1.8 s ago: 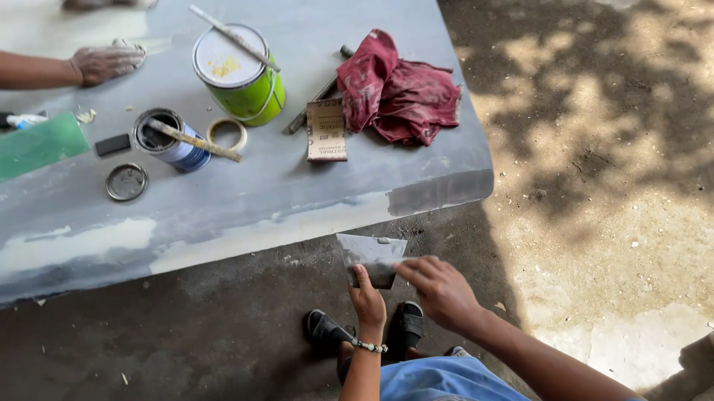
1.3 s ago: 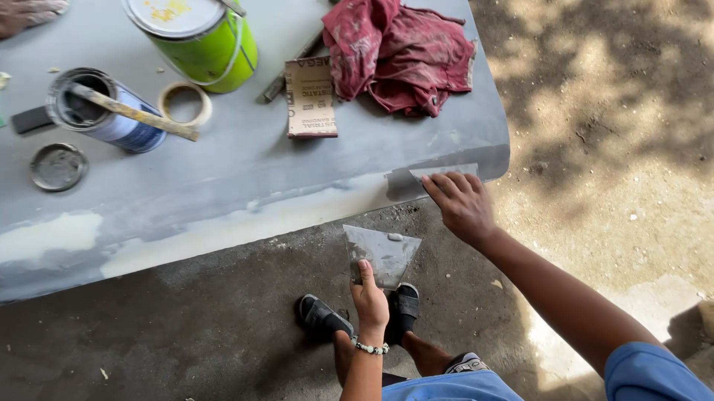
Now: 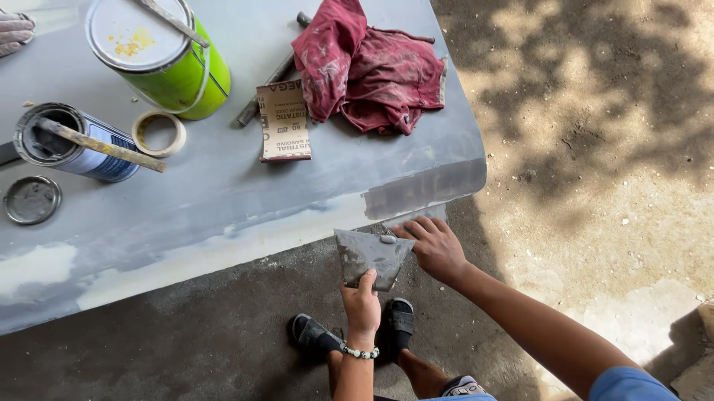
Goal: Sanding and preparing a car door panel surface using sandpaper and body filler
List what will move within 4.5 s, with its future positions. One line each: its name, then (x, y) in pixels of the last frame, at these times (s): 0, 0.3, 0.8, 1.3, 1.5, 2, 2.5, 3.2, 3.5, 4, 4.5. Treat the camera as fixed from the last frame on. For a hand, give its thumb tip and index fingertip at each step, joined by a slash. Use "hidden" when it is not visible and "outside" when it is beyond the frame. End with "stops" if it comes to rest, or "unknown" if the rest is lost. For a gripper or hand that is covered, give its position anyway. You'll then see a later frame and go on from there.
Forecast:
wide metal putty scraper: (371, 257) (366, 261) (365, 259) (372, 260) (376, 258) (370, 256) (376, 254) (373, 253) (370, 255) (359, 257) (334, 264)
small metal putty scraper: (416, 223) (417, 193) (414, 212) (448, 180) (449, 180) (456, 230) (439, 240) (405, 249) (404, 249) (386, 255) (380, 206)
left hand: (371, 271)/(371, 262) (365, 275)/(362, 262) (364, 272)/(363, 261) (370, 273)/(370, 262) (373, 272)/(373, 261) (368, 271)/(369, 261) (369, 262)/(377, 253) (382, 271)/(381, 255) (376, 273)/(373, 258) (370, 275)/(371, 262) (337, 283)/(332, 274)
right hand: (417, 242)/(395, 224) (422, 211)/(398, 190) (418, 231)/(393, 214) (452, 197)/(429, 177) (450, 202)/(426, 180) (464, 243)/(443, 228) (437, 252)/(424, 230) (411, 273)/(396, 243) (413, 272)/(394, 244) (398, 275)/(378, 248) (381, 224)/(359, 203)

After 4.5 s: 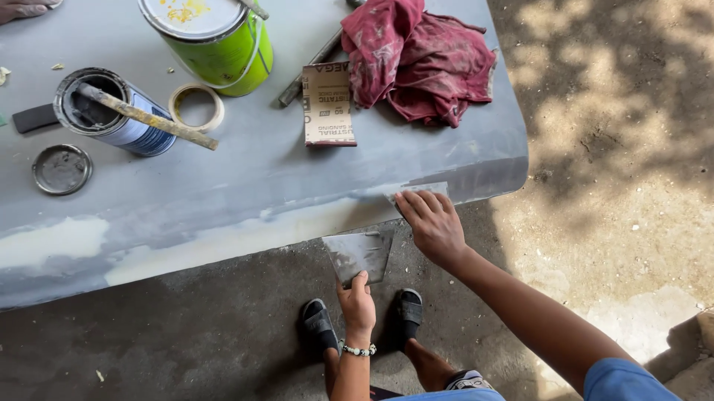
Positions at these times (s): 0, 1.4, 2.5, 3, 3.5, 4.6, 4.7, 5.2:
wide metal putty scraper: (359, 254) (346, 261) (350, 260) (353, 258) (335, 259) stops
small metal putty scraper: (419, 197) (403, 218) (414, 191) (417, 221) (385, 191) (378, 241) (368, 247) (352, 254)
left hand: (362, 273)/(357, 264) (345, 281)/(340, 265) (349, 280)/(343, 265) (351, 278)/(347, 269) (335, 279)/(327, 266) (324, 277)/(319, 268) (327, 277)/(320, 259) (336, 277)/(331, 262)
right hand: (419, 216)/(398, 192) (404, 243)/(382, 218) (419, 211)/(396, 188) (423, 243)/(401, 218) (389, 210)/(367, 188) (391, 263)/(372, 234) (379, 268)/(357, 240) (366, 282)/(340, 249)

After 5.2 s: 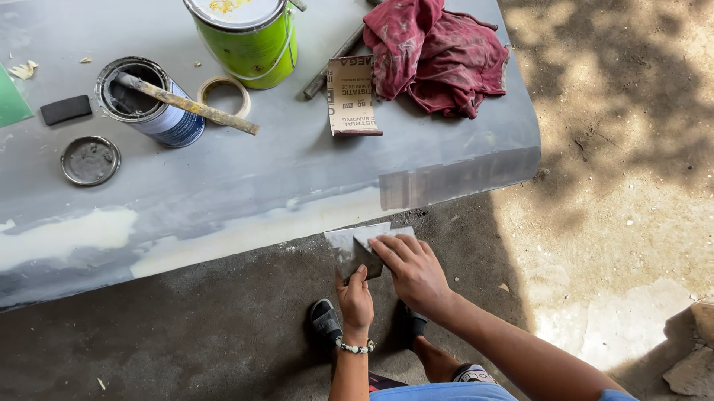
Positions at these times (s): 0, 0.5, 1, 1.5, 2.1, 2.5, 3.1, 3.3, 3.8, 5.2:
wide metal putty scraper: (354, 251) (338, 254) (327, 253) (324, 255) (326, 256) (328, 255) (330, 258) (330, 258) (327, 262) (326, 255)
small metal putty scraper: (384, 242) (390, 185) (390, 199) (393, 226) (398, 186) (405, 188) (403, 221) (405, 218) (401, 227) (389, 194)
left hand: (360, 269)/(354, 255) (339, 272)/(332, 260) (327, 273)/(320, 257) (323, 273)/(317, 257) (325, 274)/(318, 257) (328, 274)/(321, 257) (329, 276)/(321, 262) (328, 278)/(322, 262) (325, 279)/(319, 262) (323, 273)/(315, 258)
right hand: (397, 269)/(374, 236) (396, 201)/(374, 178) (389, 221)/(372, 195) (400, 246)/(379, 224) (398, 200)/(378, 184) (409, 201)/(389, 181) (400, 240)/(386, 218) (399, 237)/(388, 217) (399, 244)/(386, 223) (387, 210)/(375, 194)

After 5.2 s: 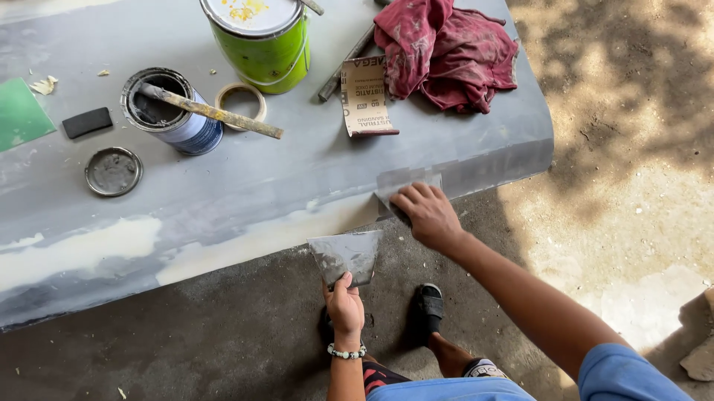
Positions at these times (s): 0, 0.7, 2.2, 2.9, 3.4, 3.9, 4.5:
wide metal putty scraper: (346, 257) (352, 259) (422, 242) (452, 229) (459, 227) stops
small metal putty scraper: (408, 194) (440, 184) (492, 195) (517, 183) (532, 181) (545, 179) (544, 186)
left hand: (345, 276)/(335, 261) (351, 278)/(341, 262) (420, 260)/(411, 244) (450, 243)/(445, 228) (456, 243)/(452, 230) stops
right hand: (407, 210)/(394, 194) (438, 202)/(427, 183) (489, 217)/(479, 197) (508, 204)/(503, 186) (522, 199)/(517, 184) (535, 196)/(533, 180) (537, 198)/(529, 186)

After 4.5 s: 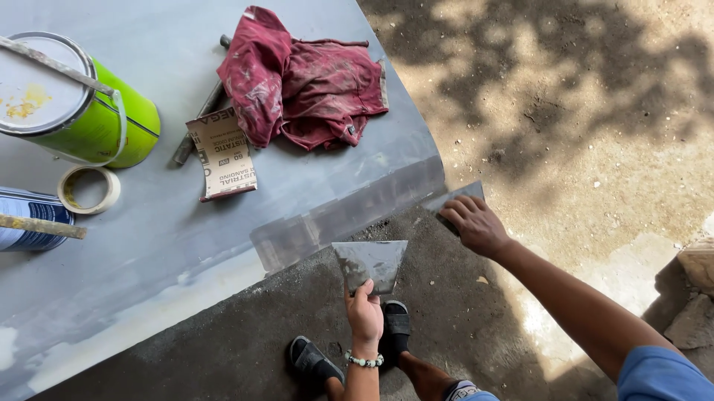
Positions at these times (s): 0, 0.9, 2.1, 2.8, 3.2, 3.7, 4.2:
wide metal putty scraper: (369, 265) (352, 269) (325, 290) (312, 294) (306, 295) (295, 304) (312, 305)
small metal putty scraper: (455, 204) (421, 216) (382, 228) (368, 240) (360, 232) (356, 267) (362, 305)
left hand: (368, 283)/(362, 264) (349, 289)/(344, 275) (324, 309)/(316, 290) (310, 315)/(302, 296) (303, 317)/(295, 301) (286, 321)/(285, 303) (283, 306)/(294, 294)
right hand: (450, 217)/(441, 206) (422, 225)/(411, 218) (387, 244)/(376, 236) (362, 257)/(360, 248) (354, 246)/(354, 238) (362, 277)/(363, 275) (372, 316)/(370, 295)

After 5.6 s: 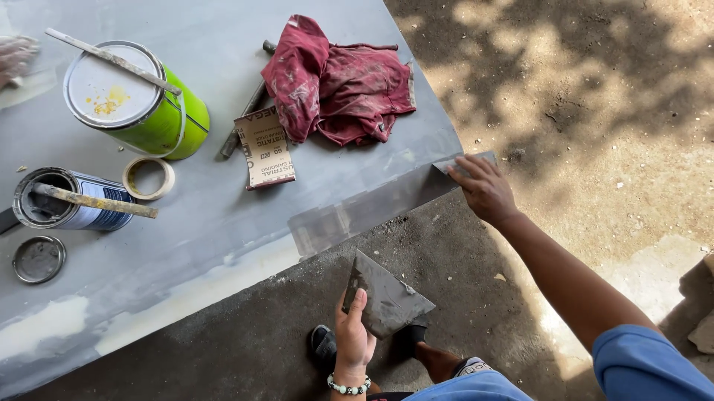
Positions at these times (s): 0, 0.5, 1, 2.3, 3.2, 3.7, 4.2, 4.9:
wide metal putty scraper: (385, 296) (380, 300) (352, 317) (277, 336) (265, 336) (285, 324) (299, 321) (354, 291)
small metal putty scraper: (465, 168) (460, 189) (403, 239) (348, 274) (345, 237) (353, 238) (373, 225) (427, 202)
left hand: (359, 291)/(369, 286) (355, 296)/(363, 290) (326, 314)/(336, 301) (249, 334)/(264, 321) (238, 329)/(254, 318) (258, 319)/(272, 306) (270, 316)/(284, 303) (330, 284)/(340, 278)
right hand: (458, 181)/(448, 168) (459, 202)/(443, 189) (407, 253)/(385, 239) (356, 278)/(335, 267) (343, 250)/(332, 223) (364, 255)/(350, 225) (376, 245)/(368, 215) (417, 228)/(411, 193)

